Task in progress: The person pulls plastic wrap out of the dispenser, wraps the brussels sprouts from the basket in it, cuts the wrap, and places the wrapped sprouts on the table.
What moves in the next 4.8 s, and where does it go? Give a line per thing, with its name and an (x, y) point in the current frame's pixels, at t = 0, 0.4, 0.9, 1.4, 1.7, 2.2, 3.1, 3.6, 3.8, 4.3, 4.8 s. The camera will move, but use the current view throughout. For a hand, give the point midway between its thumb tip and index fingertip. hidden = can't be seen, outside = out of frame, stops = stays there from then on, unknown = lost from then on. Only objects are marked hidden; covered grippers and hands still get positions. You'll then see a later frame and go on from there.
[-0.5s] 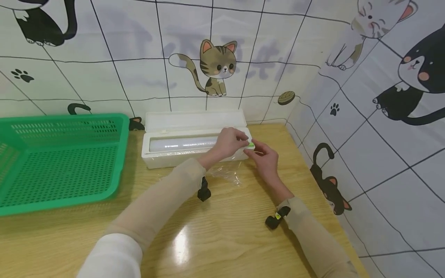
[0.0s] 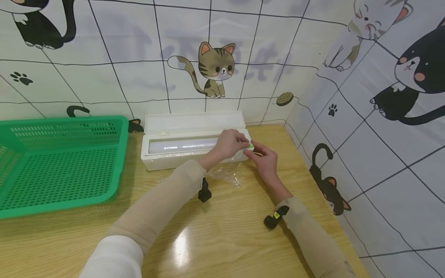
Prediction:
green slide cutter tab: (251, 145) (251, 145) (249, 145) (248, 146) (247, 146) (228, 148) (188, 151) (181, 150) (177, 150) (174, 151) hidden
left hand: (252, 144) (252, 145) (249, 145) (249, 146) (248, 146) (230, 147) (190, 150) (182, 151) (179, 151) stops

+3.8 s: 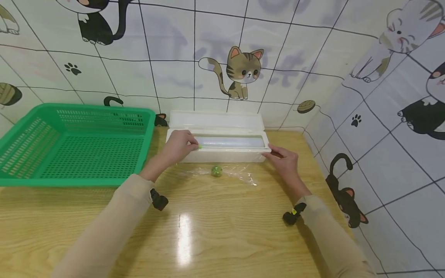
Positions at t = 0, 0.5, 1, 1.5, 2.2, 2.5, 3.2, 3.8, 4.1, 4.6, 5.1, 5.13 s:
green slide cutter tab: (200, 146) (196, 147) hidden hidden hidden hidden (176, 145) hidden hidden hidden hidden hidden
left hand: (201, 147) (197, 147) (200, 147) (198, 146) (178, 148) (177, 146) (187, 144) (199, 150) (197, 152) (196, 155) (194, 159) (193, 160)
right hand: (270, 150) (269, 149) (269, 150) (268, 149) (269, 149) (270, 149) (269, 150) (252, 151) (254, 152) (256, 152) (257, 157) (257, 158)

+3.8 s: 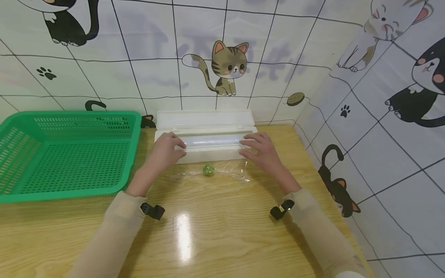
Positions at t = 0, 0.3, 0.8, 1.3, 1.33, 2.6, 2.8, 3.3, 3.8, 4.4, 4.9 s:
left hand: (188, 151) (186, 153) (185, 156) (183, 160) (183, 161) (180, 185) (181, 185) (179, 185) (193, 171) (211, 169) (210, 169)
right hand: (243, 148) (245, 150) (246, 149) (247, 154) (248, 155) (249, 182) (249, 183) (251, 179) (246, 165) (215, 170) (212, 172)

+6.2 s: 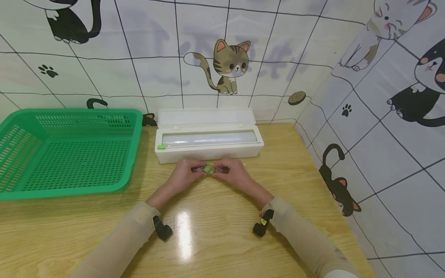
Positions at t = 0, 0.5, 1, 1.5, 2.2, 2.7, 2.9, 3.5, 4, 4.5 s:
brussels sprout in clear plastic wrap: (209, 169) (209, 172) (209, 175) (210, 181) (214, 191) (216, 199) (216, 200) (211, 204) stops
left hand: (209, 170) (209, 173) (209, 177) (211, 181) (213, 191) (213, 197) (214, 195) (213, 195) (212, 191) (217, 190)
right hand: (215, 173) (215, 174) (216, 177) (219, 183) (224, 196) (225, 206) (225, 210) (217, 218) (214, 219) (211, 220)

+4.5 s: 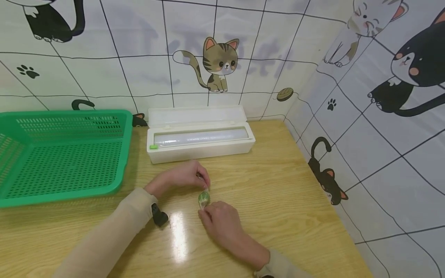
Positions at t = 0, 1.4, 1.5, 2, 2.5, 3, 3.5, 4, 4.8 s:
left hand: (211, 187) (198, 189) (199, 189) (202, 191) (204, 194) (205, 195) (205, 193) (204, 191) (202, 190)
right hand: (207, 216) (211, 192) (211, 190) (207, 191) (206, 191) stops

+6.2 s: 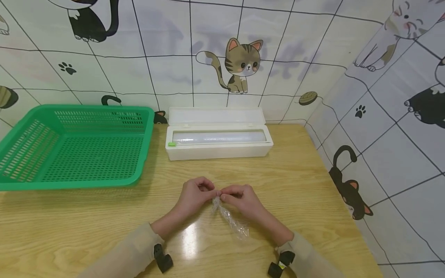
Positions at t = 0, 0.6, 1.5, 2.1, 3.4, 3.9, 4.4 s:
right hand: (222, 196) (221, 197) (220, 198) (222, 208) (222, 200) stops

